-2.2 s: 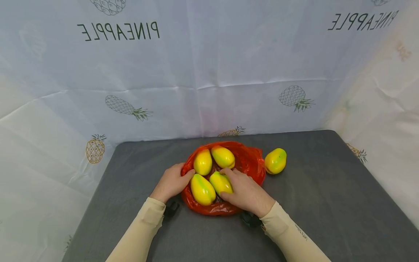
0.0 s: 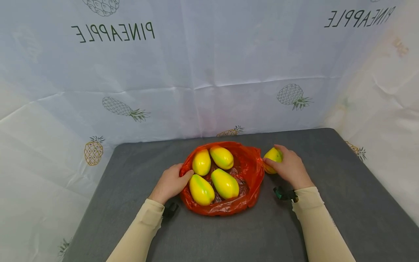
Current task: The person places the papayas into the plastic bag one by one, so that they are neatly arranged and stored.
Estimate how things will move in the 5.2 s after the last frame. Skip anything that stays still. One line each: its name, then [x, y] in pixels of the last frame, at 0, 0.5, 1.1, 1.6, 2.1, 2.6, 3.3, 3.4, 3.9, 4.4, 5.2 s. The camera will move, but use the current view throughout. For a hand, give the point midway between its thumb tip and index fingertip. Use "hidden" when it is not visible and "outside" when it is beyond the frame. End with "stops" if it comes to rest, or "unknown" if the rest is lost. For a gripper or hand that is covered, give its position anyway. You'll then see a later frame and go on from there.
yellow-green papaya: [273, 160] [276, 159] [279, 154] [278, 153] [273, 154] [272, 154] [258, 161] [255, 162] [239, 161] [222, 163] [232, 163]
right hand: [272, 153] [274, 151] [276, 147] [274, 146] [269, 147] [267, 148] [251, 157] [248, 158] [230, 158] [213, 161] [226, 160]

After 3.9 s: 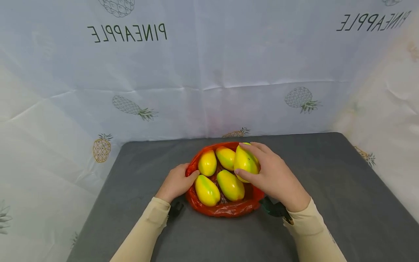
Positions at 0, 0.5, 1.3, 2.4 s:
yellow-green papaya: [247, 162] [230, 164] [239, 164] [245, 168]
right hand: [238, 160] [221, 162] [233, 161] [239, 164]

